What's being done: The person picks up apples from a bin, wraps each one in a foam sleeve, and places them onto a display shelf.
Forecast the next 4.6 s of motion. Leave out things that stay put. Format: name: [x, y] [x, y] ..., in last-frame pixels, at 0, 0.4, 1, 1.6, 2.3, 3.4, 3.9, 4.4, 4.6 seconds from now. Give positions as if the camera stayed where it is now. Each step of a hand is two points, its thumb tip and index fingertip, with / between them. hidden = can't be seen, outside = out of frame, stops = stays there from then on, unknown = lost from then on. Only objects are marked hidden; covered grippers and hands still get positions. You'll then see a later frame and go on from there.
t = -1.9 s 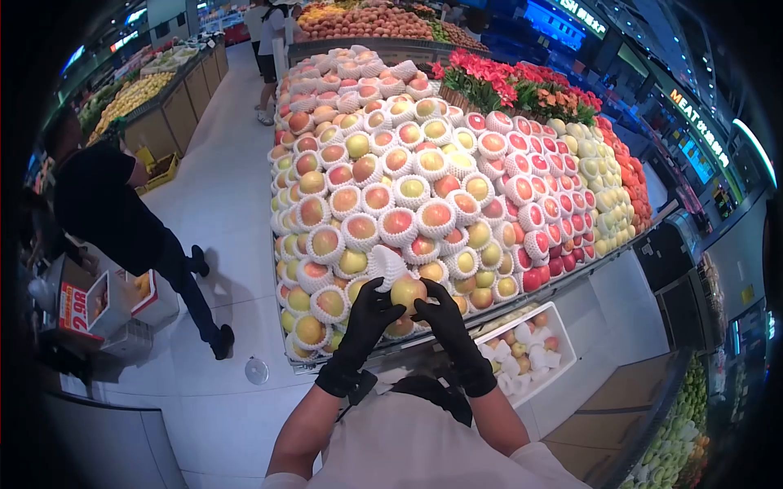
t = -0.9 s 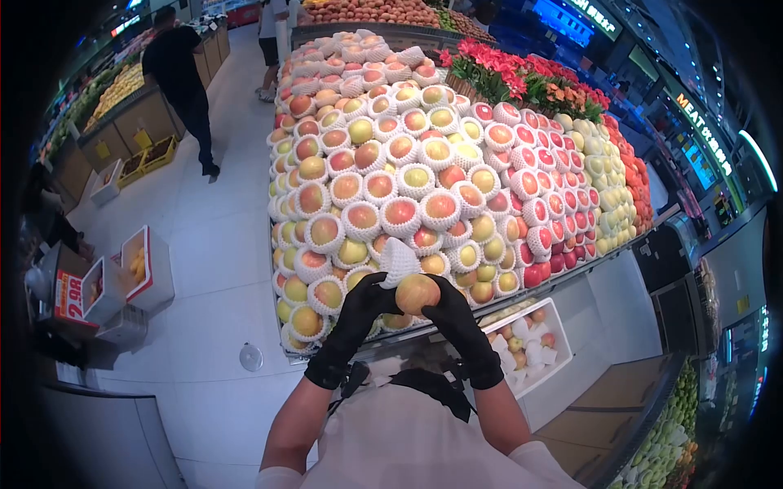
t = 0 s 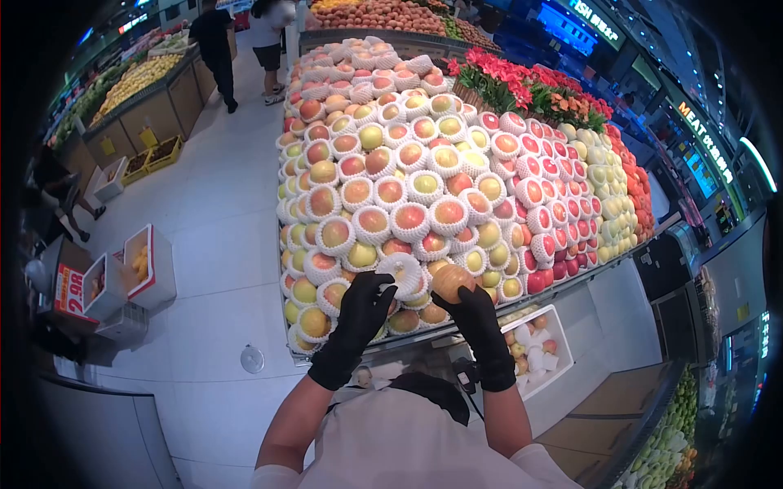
red-yellow apple: [451, 284] [423, 293] [433, 288] [427, 289] [410, 298] [414, 300] [413, 304] [444, 286] [460, 279]
white foam net sleeve: [399, 275] [417, 269] [428, 275] [420, 282] [410, 295] [414, 298] [411, 302] [445, 285] [467, 279]
left hand: [392, 291]/[390, 280] [408, 298]/[410, 282] [407, 309]/[420, 276] [415, 303]/[406, 276] [409, 309]/[402, 284] [408, 302]/[406, 284] [405, 302]/[405, 286] [386, 295]/[396, 285] [383, 294]/[393, 287]
right hand: [464, 289]/[447, 278] [419, 306]/[429, 281] [423, 297]/[436, 281] [416, 304]/[433, 277] [431, 295]/[436, 286] [412, 327]/[423, 275] [410, 332]/[424, 275] [437, 303]/[446, 269] [459, 291]/[462, 267]

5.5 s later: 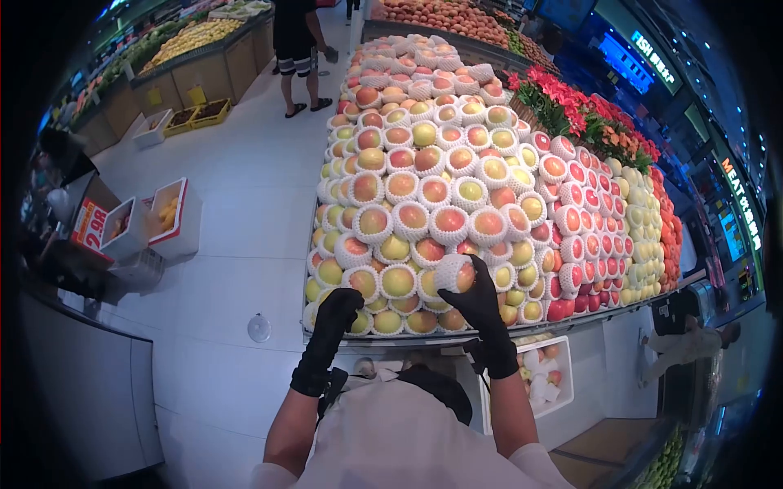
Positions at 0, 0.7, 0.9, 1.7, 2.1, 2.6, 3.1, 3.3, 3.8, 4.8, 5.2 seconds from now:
red-yellow apple: [459, 275] [377, 260] stops
white foam net sleeve: [453, 274] [376, 263] stops
left hand: [357, 302]/[358, 301] [368, 283]/[352, 253] [374, 282]/[355, 252] [373, 287]/[351, 255] [366, 277]/[359, 259] [398, 295]/[400, 287] [434, 309]/[436, 303] [448, 309]/[449, 306] [479, 307]/[478, 312] [487, 318]/[479, 330] [482, 331]/[474, 345]
right hand: [443, 291]/[466, 258] [378, 282]/[384, 242] [390, 285]/[398, 250] [421, 294]/[430, 265] [466, 319]/[473, 327] [496, 354]/[495, 359] [492, 397]/[493, 404] [491, 401]/[491, 406] [512, 398]/[508, 407] [544, 388]/[549, 387] [551, 379]/[559, 382]

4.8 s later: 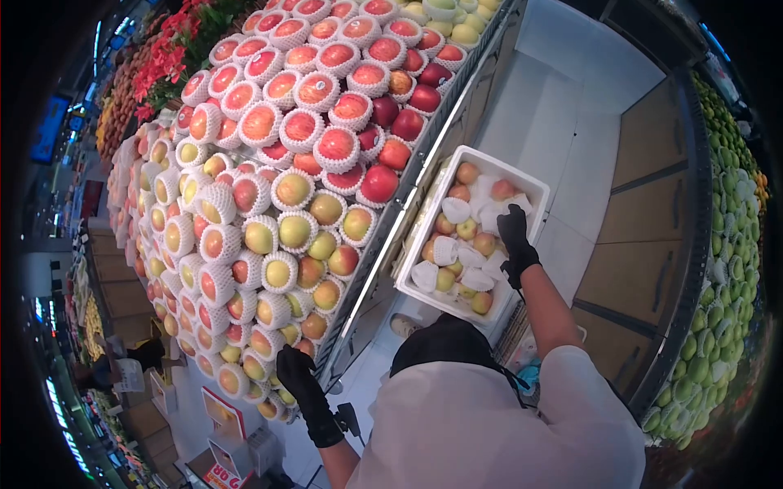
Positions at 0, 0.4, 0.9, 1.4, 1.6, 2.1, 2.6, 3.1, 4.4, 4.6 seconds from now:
red-yellow apple: [503, 191] [503, 191] [499, 191] [500, 187] [488, 190] [415, 222] [331, 287] [289, 304] [282, 314] [275, 323]
left hand: [287, 349]/[299, 358] [299, 359]/[312, 369] [303, 370]/[316, 371] [304, 371]/[316, 372] [309, 370]/[322, 373] [299, 371]/[312, 377] [280, 383]/[290, 382] [277, 401]/[286, 401] [268, 404]/[275, 401] [264, 396]/[263, 387]
right hand: [501, 216]/[507, 206] [499, 199]/[512, 190] [493, 198]/[509, 187] [490, 197]/[510, 174] [479, 202]/[495, 178] [407, 242]/[423, 197] [335, 300]/[324, 269] [288, 326]/[290, 285] [284, 342]/[282, 324] [280, 352]/[281, 329]

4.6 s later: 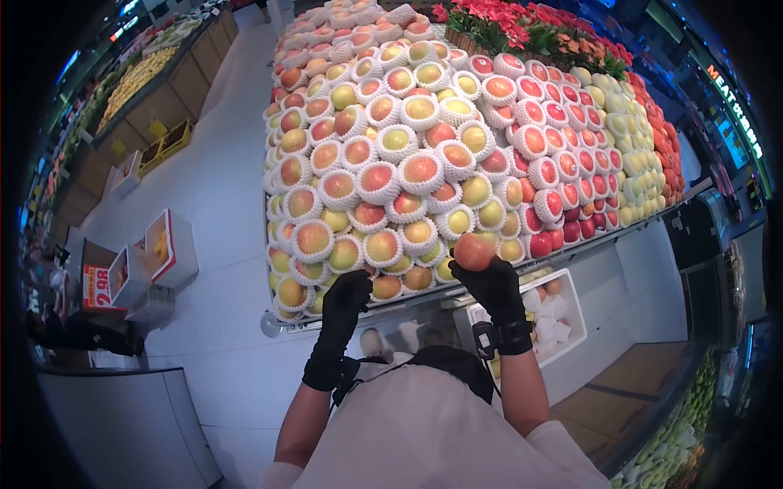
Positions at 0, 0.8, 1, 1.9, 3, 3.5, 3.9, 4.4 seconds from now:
red-yellow apple: [473, 252] [408, 264] [405, 269] [421, 266] [426, 291] [431, 281] stops
white foam net sleeve: [533, 301] [533, 301] [533, 301] [533, 301] [533, 301] [535, 297] [500, 275] [449, 259]
left hand: [365, 286]/[366, 278] [404, 287]/[392, 252] [411, 296]/[396, 251] [428, 280]/[425, 257] [429, 310]/[422, 277] [439, 298]/[436, 268] [428, 292]/[431, 270] [428, 290]/[434, 275]
right hand: [453, 272]/[467, 260] [423, 277]/[426, 251] [412, 286]/[417, 254] [529, 330]/[526, 326] [525, 310]/[533, 301] [541, 298]/[545, 295] [506, 271]/[517, 274] [447, 271]/[461, 272]

